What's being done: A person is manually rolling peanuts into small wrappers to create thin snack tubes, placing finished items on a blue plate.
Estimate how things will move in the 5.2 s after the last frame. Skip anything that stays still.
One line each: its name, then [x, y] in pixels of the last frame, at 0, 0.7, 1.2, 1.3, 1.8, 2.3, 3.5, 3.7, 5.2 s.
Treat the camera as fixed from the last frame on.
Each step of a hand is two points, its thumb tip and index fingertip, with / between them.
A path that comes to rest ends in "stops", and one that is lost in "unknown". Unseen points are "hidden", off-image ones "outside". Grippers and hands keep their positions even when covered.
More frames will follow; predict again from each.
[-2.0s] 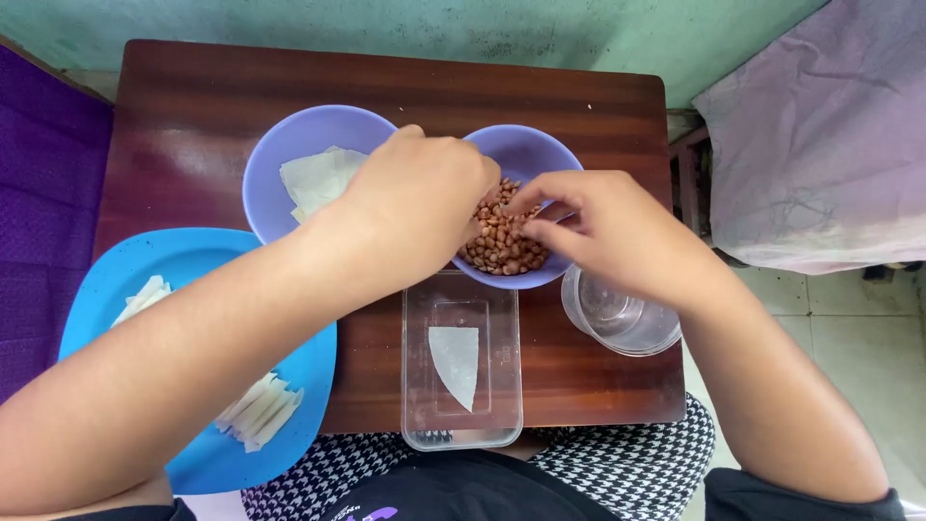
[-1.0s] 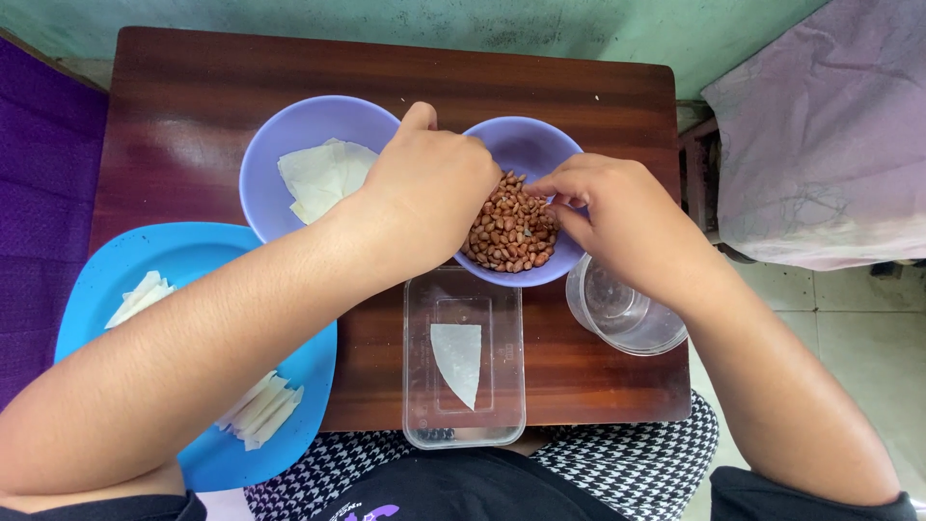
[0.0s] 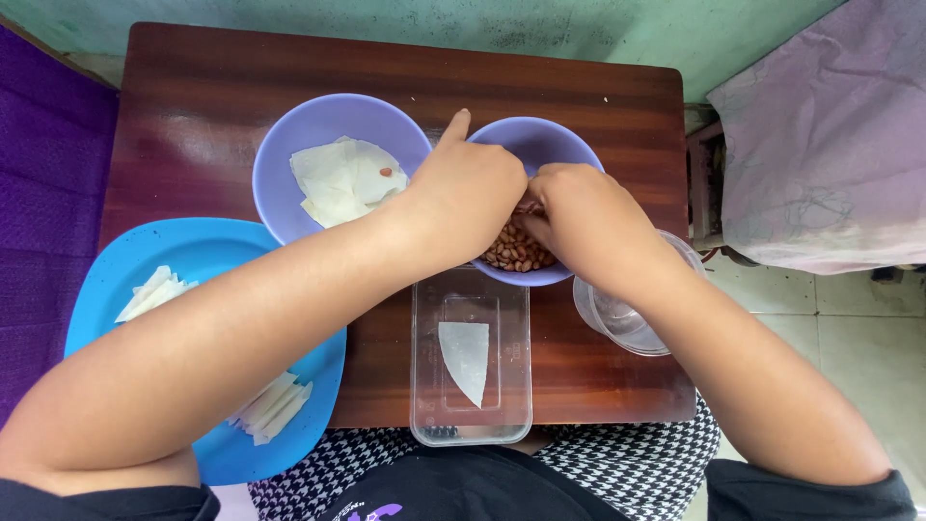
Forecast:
white pastry wrapper: [466, 359] [466, 345] [469, 338] [471, 336] [468, 338] [475, 336] [479, 332] [480, 334] [470, 337]
left hand: [488, 205]/[486, 207] [474, 399]/[471, 393] [458, 355]/[470, 337] [459, 353]/[471, 335] [464, 361]/[475, 347] [471, 368]/[476, 356] [463, 368]/[470, 360] [466, 386]/[469, 375] [471, 380]/[464, 383]
right hand: [531, 223]/[536, 217] [496, 379]/[482, 358] [474, 390]/[466, 376] [469, 393]/[461, 379] [474, 394]/[470, 374] [477, 389]/[472, 384] [475, 390]/[470, 381] [470, 400]/[468, 381] [477, 377]/[467, 369]

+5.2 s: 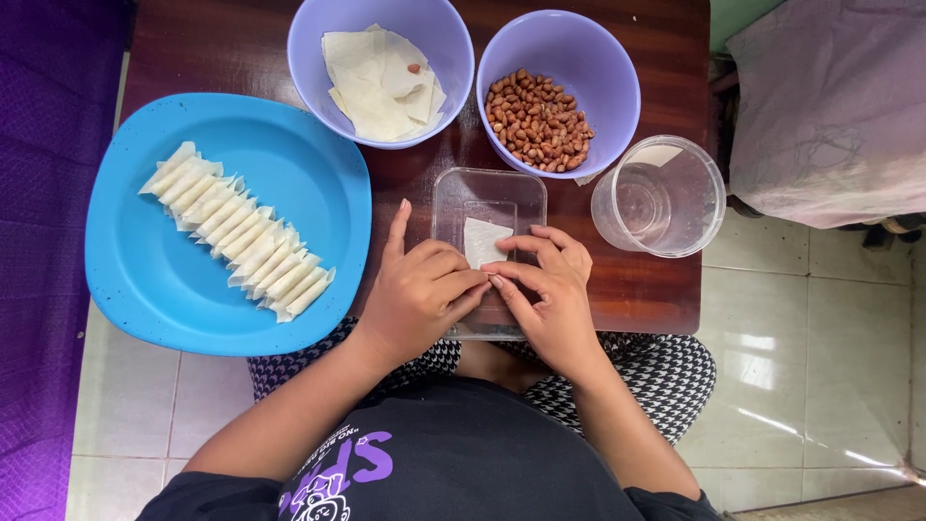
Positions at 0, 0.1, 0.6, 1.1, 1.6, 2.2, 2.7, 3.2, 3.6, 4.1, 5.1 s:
left hand: [488, 277]/[481, 280] [488, 276]/[481, 279] [488, 277]/[481, 283] [469, 269]/[478, 267] [466, 269]/[479, 267] [477, 282]/[476, 284] [478, 282]/[474, 277] [476, 285]/[471, 279] [476, 278]/[473, 270] [479, 277]/[473, 271] [476, 271]/[478, 257]
right hand: [494, 276]/[484, 268] [494, 276]/[486, 266] [494, 278]/[489, 267] [491, 284]/[486, 273] [481, 290]/[484, 280] [484, 285]/[483, 277] [487, 280]/[484, 268] [488, 284]/[488, 278] [488, 276]/[489, 270] [488, 276]/[490, 266] [486, 264]/[489, 258]

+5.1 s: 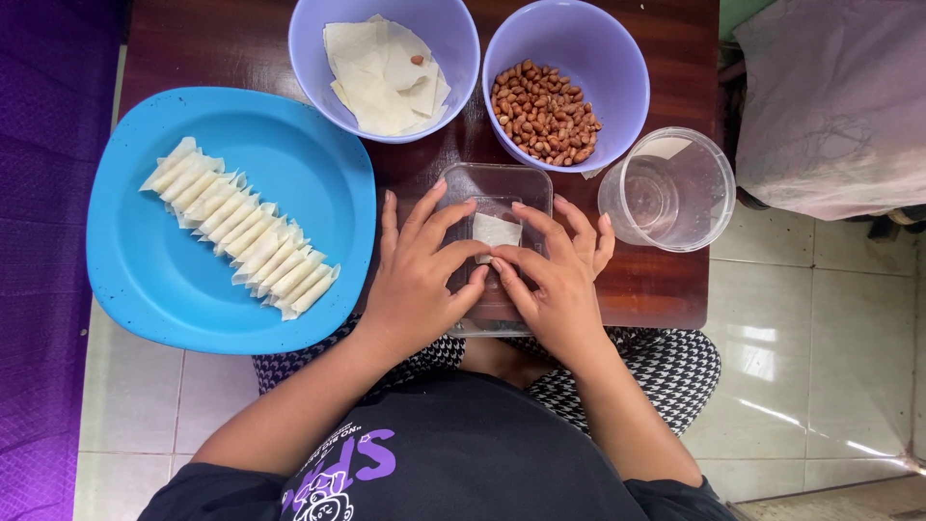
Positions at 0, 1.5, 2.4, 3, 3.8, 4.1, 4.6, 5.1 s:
left hand: [482, 266]/[483, 252] [482, 260]/[477, 248] [484, 258]/[479, 241] [483, 253]/[476, 237] [485, 260]/[477, 251] [485, 259]/[477, 248] [482, 255]/[477, 243] [481, 252]/[474, 236]

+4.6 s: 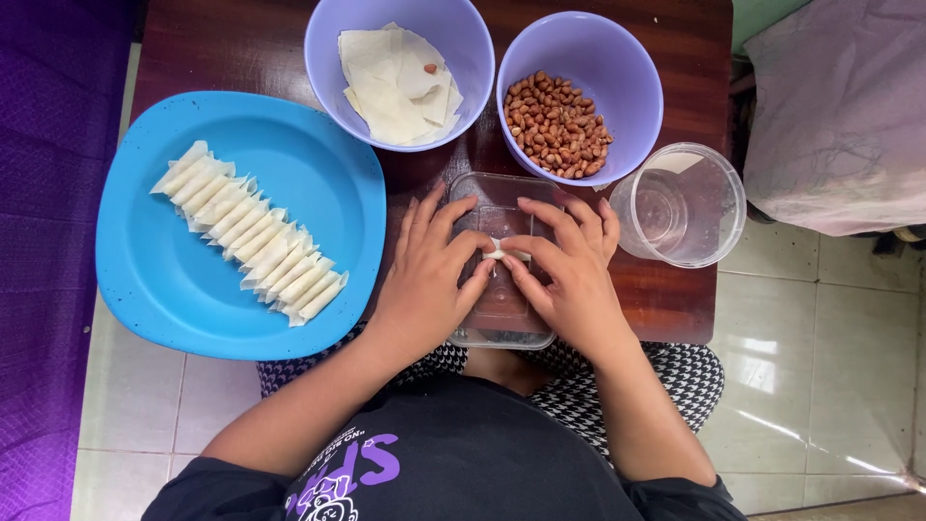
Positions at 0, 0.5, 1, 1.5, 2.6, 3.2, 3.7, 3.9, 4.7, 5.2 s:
white pastry wrapper: [498, 252] [495, 252] [494, 254] [507, 259] [492, 259] [502, 260] [510, 260] [505, 258] [510, 270] [518, 286]
left hand: [490, 264]/[485, 252] [489, 261]/[483, 245] [495, 272]/[498, 265] [500, 277]/[504, 269] [502, 279]/[504, 271] [502, 279]/[504, 269] [497, 275]/[504, 254] [486, 264]/[491, 252] [505, 276]/[504, 263] [513, 295]/[510, 281]
right hand: [504, 259]/[503, 246] [501, 258]/[502, 248] [503, 270]/[501, 259] [608, 274]/[576, 238] [505, 280]/[493, 257] [519, 279]/[507, 258] [506, 262]/[510, 256] [504, 261]/[508, 250] [504, 271]/[502, 270] [521, 307]/[534, 274]

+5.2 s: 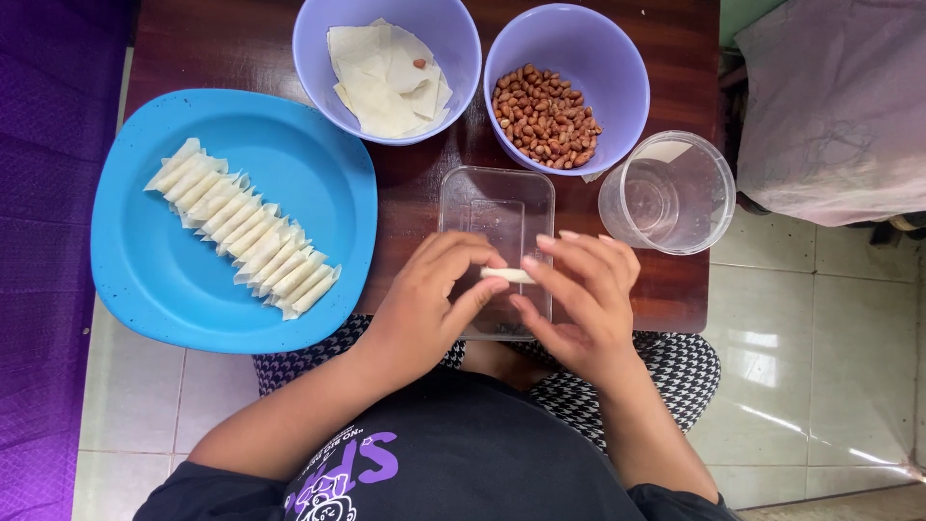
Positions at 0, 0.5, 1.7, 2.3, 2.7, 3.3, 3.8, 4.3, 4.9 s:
white pastry wrapper: [508, 275] [493, 305] [328, 339] [306, 297] [298, 289] [305, 297] [301, 300] [301, 301] [312, 299]
left hand: [503, 284]/[500, 270] [509, 317]/[511, 282] [316, 349]/[305, 342] [282, 304]/[279, 300] [275, 298]/[274, 296] [279, 298]/[274, 299] [276, 302]/[273, 300] [278, 302]/[270, 300] [260, 294]/[257, 297]
right hand: [512, 297]/[523, 263] [506, 308]/[503, 304] [336, 343]/[311, 324] [305, 300]/[308, 292] [295, 289]/[301, 280] [301, 283]/[307, 277] [304, 292]/[301, 285] [311, 291]/[303, 284] [343, 280]/[330, 267]

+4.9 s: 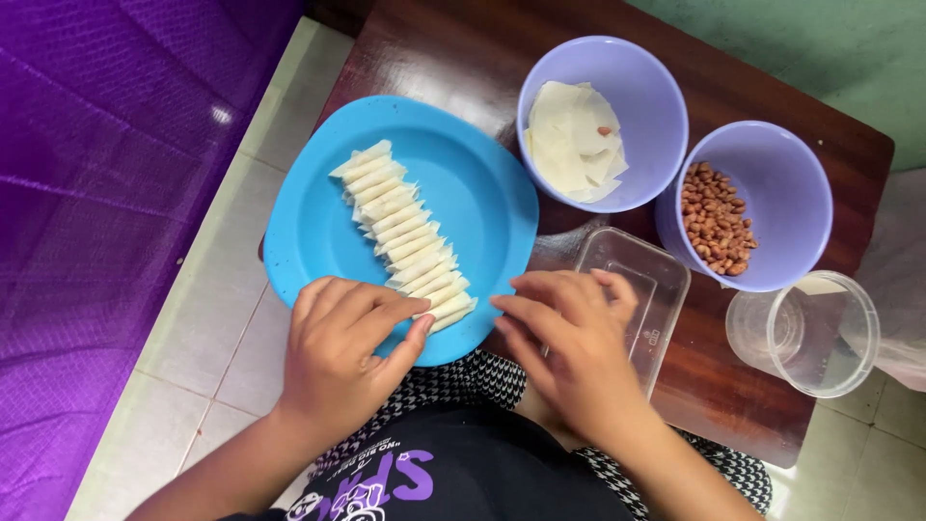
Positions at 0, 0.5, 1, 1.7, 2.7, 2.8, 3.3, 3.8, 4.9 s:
white pastry wrapper: hidden hidden hidden [634, 297] [621, 329] [618, 324] [611, 320] [635, 328] [635, 328]
left hand: [428, 311]/[425, 313] [561, 192]/[567, 161] [543, 151]/[547, 157] [630, 297]/[637, 298] [590, 359]/[600, 311] [584, 357]/[598, 307] [588, 363]/[603, 322] [698, 301]/[711, 273] [671, 200]/[660, 222]
right hand: [501, 320]/[494, 304] [608, 193]/[606, 176] [587, 193]/[593, 184] [656, 309]/[644, 293] [616, 349]/[640, 329] [603, 353]/[627, 328] [607, 358]/[616, 322] [779, 342]/[792, 308] [710, 238]/[712, 237]

